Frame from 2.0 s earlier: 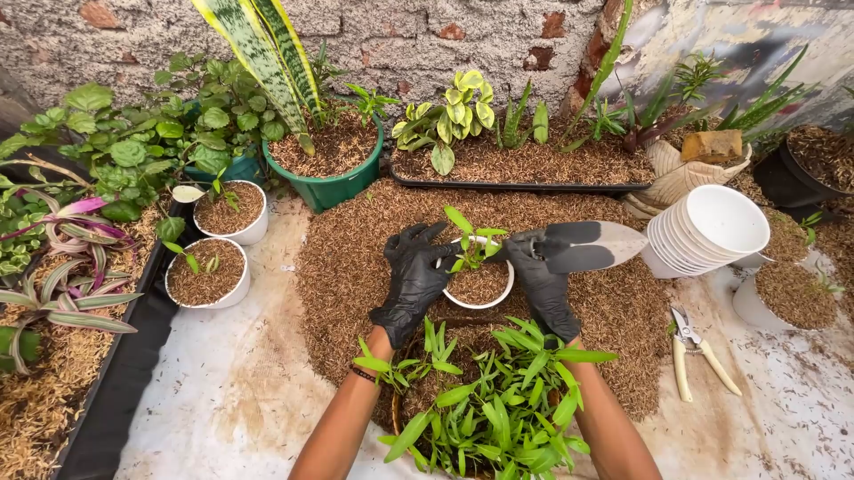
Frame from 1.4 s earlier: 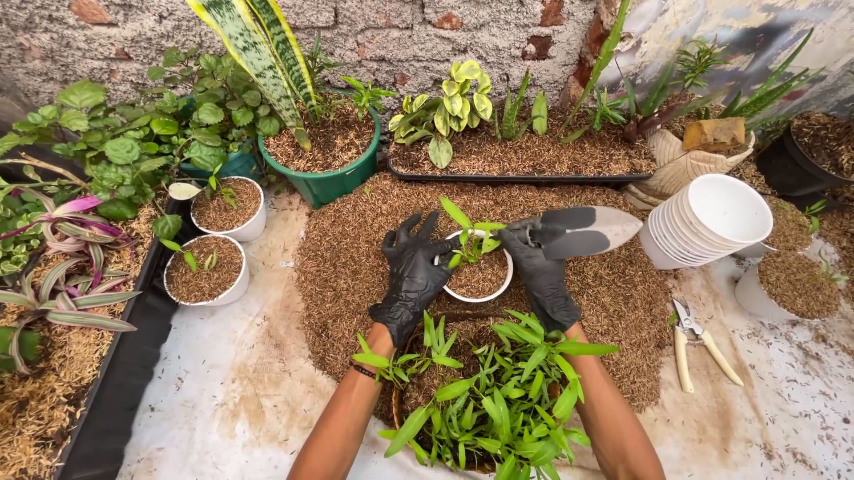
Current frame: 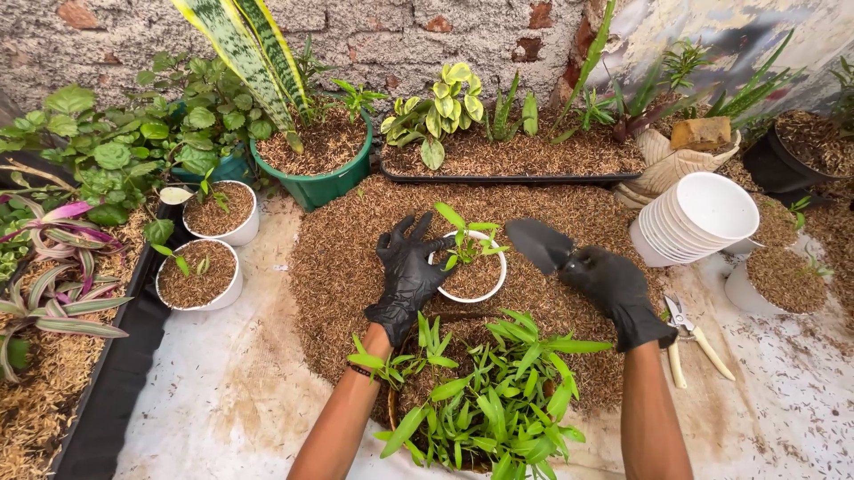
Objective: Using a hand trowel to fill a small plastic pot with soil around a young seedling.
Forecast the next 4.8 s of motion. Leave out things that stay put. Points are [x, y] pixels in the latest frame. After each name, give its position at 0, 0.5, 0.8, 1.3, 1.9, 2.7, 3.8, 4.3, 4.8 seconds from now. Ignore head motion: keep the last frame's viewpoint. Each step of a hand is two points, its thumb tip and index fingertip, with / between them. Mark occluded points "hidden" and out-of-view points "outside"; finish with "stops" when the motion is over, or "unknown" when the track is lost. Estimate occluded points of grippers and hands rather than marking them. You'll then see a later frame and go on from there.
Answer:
metal hand trowel: [550, 251] [581, 231] [548, 234] [545, 231] [552, 276] [545, 254] [536, 245] [533, 284] [516, 250]
left hand: [455, 258]/[456, 241] [458, 261]/[456, 243] [455, 258]/[456, 242] [452, 255]/[455, 238] [435, 270]/[439, 254] [432, 254]/[437, 245] [441, 254]/[443, 234] [460, 285]/[451, 265] [453, 252]/[450, 234]
right hand: [558, 273]/[569, 262] [603, 237]/[606, 228] [565, 250]/[561, 234] [567, 247]/[565, 235] [596, 283]/[579, 273] [574, 272]/[571, 254] [558, 264]/[558, 243] [573, 287]/[564, 270] [545, 264]/[541, 244]

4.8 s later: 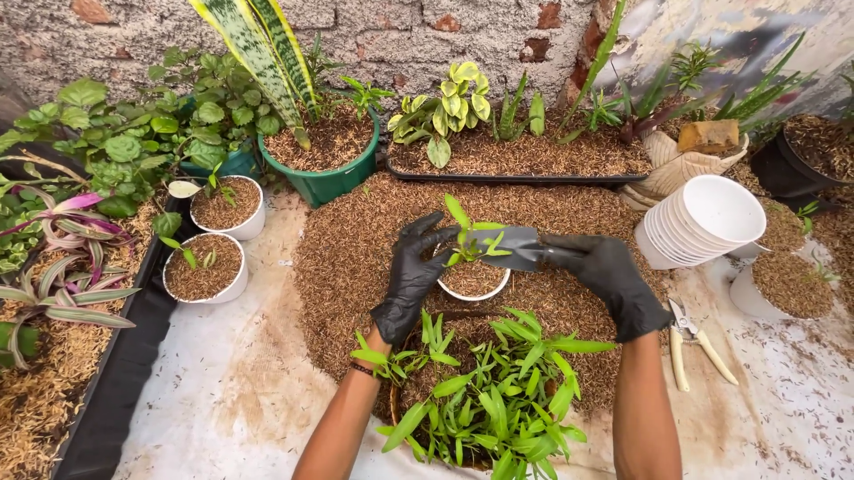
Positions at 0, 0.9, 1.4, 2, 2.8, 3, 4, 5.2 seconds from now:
metal hand trowel: [520, 248] [521, 244] [606, 204] [581, 210] [593, 224] [595, 228] [578, 249] [584, 241]
left hand: [458, 249]/[456, 231] [455, 247]/[454, 241] [454, 252]/[458, 235] [465, 274]/[459, 240] [482, 262]/[476, 243] [479, 257]/[474, 246] [477, 258]/[472, 245] [465, 256]/[461, 233]
right hand: [549, 263]/[546, 242] [557, 259]/[552, 242] [586, 243]/[574, 237] [507, 223]/[512, 216] [519, 243]/[529, 234] [519, 250]/[527, 242] [514, 287]/[515, 272] [509, 251]/[517, 241]

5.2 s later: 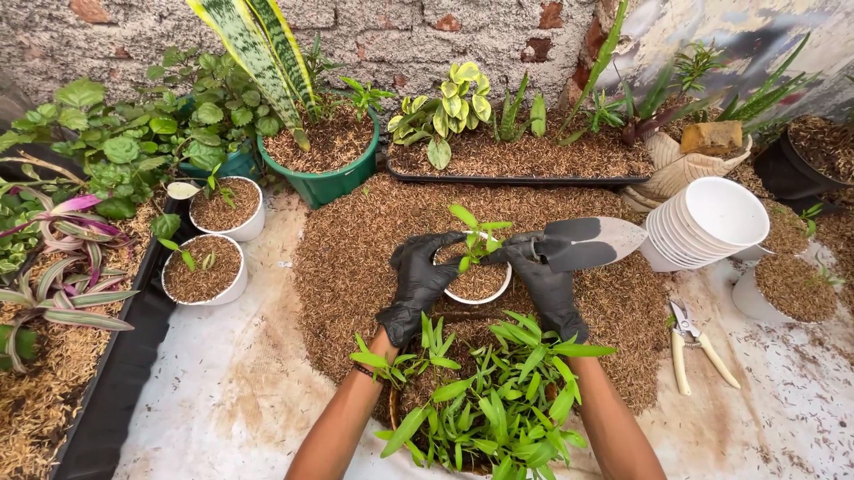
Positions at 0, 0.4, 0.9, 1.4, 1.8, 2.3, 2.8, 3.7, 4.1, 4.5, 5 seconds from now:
metal hand trowel: [584, 244] [576, 249] [586, 252] [597, 252] [597, 247] [580, 227] [631, 204] [598, 246] [565, 246] [549, 235] [550, 249]
left hand: [465, 258]/[460, 235] [461, 258]/[456, 239] [446, 256]/[441, 240] [453, 258]/[452, 243] [454, 252]/[451, 238] [468, 249]/[461, 236] [463, 251]/[461, 243] [463, 247]/[466, 230] [464, 245]/[465, 229] [448, 254]/[447, 236] [456, 248]/[458, 239]
right hand: [509, 254]/[517, 244] [506, 273]/[513, 263] [507, 270]/[512, 258] [519, 256]/[527, 248] [515, 254]/[525, 249] [501, 234]/[511, 229] [555, 225]/[556, 228] [631, 259]/[638, 246] [582, 253]/[581, 249] [576, 252]/[577, 243] [587, 256]/[581, 246]

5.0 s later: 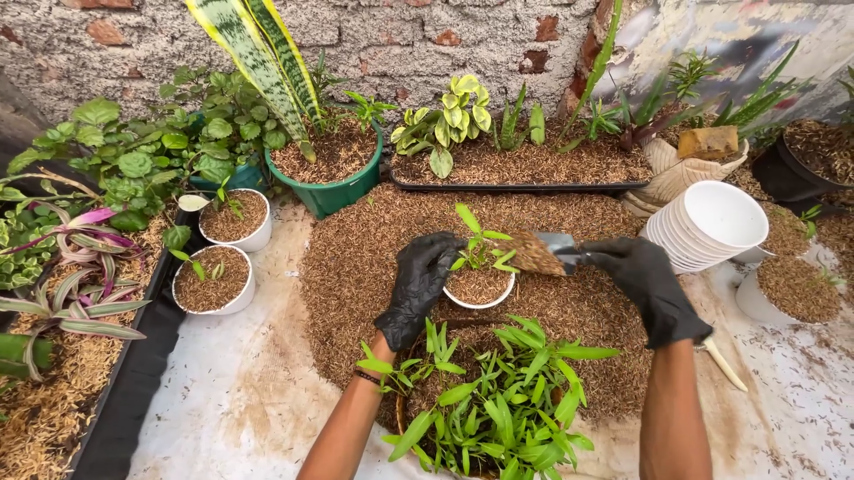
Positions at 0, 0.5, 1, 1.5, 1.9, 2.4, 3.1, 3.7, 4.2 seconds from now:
metal hand trowel: [550, 253] [537, 293] [544, 272] [532, 249] [550, 273] [522, 251] [539, 280] [540, 262] [529, 288]
left hand: [458, 254]/[459, 245] [466, 279]/[486, 273] [439, 263]/[440, 262] [462, 257]/[462, 249] [468, 290]/[463, 274] [464, 275]/[465, 251] [462, 274]/[467, 256] [463, 273]/[461, 266] [466, 278]/[459, 268]
right hand: [585, 259]/[579, 250] [581, 286]/[571, 281] [586, 281]/[579, 272] [565, 259]/[561, 244] [592, 276]/[587, 261] [558, 264]/[555, 247] [582, 281]/[575, 267] [578, 274]/[574, 258] [569, 291]/[561, 279]

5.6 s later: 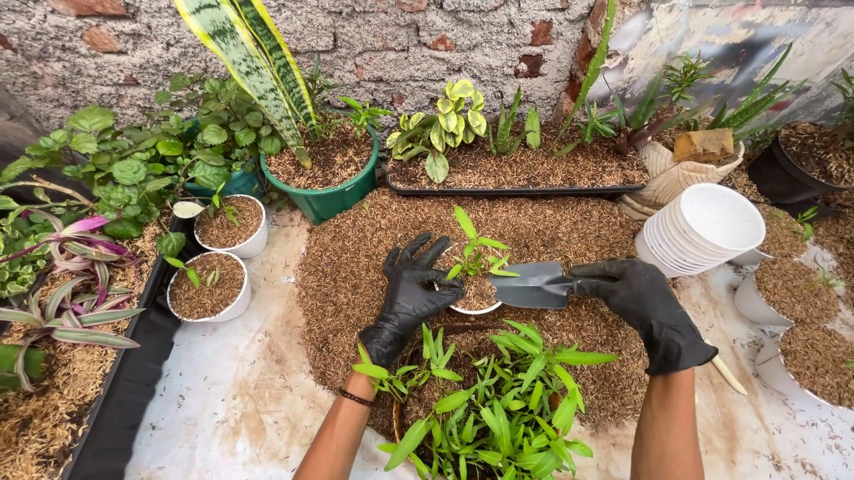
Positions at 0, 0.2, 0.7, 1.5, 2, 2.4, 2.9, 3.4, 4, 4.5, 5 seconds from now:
metal hand trowel: [539, 284] [545, 269] [497, 252] [514, 256] [479, 241] [486, 243] [505, 246] [482, 242] [501, 242] [493, 241] [516, 248]
left hand: [464, 294]/[458, 280] [456, 274]/[453, 259] [471, 255]/[462, 248] [451, 269]/[448, 243] [451, 258]/[451, 253] [449, 263]/[447, 256] [446, 263]/[446, 233] [458, 256]/[451, 253] [444, 262]/[446, 236] [456, 261]/[451, 251] [445, 264]/[446, 229]
right hand: [578, 291]/[571, 278] [582, 281]/[576, 269] [535, 259]/[530, 244] [557, 279]/[541, 265] [526, 250]/[515, 240] [531, 256]/[515, 244] [544, 262]/[532, 246] [522, 245]/[513, 237] [538, 251]/[530, 238] [531, 251]/[524, 238] [552, 261]/[548, 246]

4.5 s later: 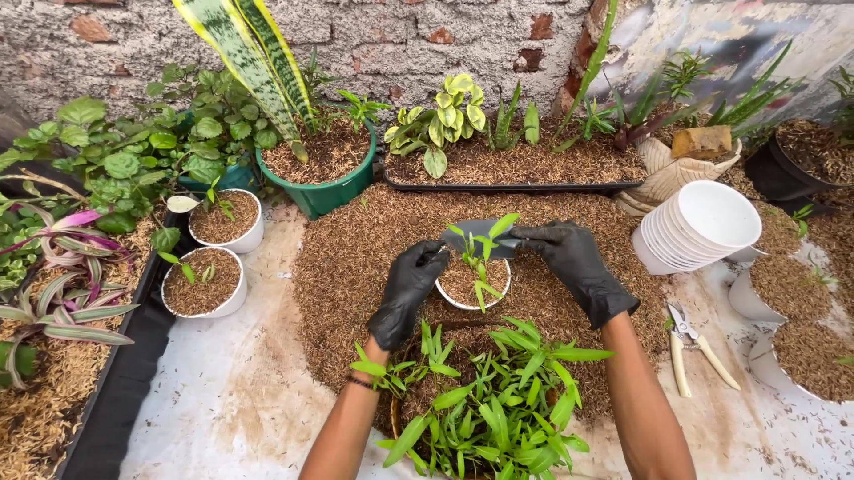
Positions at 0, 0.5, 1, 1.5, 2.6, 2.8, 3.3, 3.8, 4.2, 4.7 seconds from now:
metal hand trowel: [490, 239] [513, 246] [475, 239] [563, 278] [543, 250] [532, 248] [528, 223] [552, 260] [548, 278] [545, 253]
left hand: [453, 259]/[448, 249] [441, 262]/[443, 227] [460, 254]/[452, 247] [439, 273]/[438, 251] [441, 270]/[440, 251] [441, 266]/[442, 252] [440, 244]/[444, 225] [451, 275]/[447, 259] [458, 271]/[451, 268] [427, 264]/[448, 260]
right hand: [528, 249]/[521, 235] [549, 259]/[545, 243] [520, 241]/[510, 232] [608, 277]/[598, 270] [562, 258]/[556, 253] [552, 259]/[546, 252] [554, 234]/[548, 223] [591, 262]/[582, 254] [594, 270]/[576, 265] [586, 261]/[578, 249]

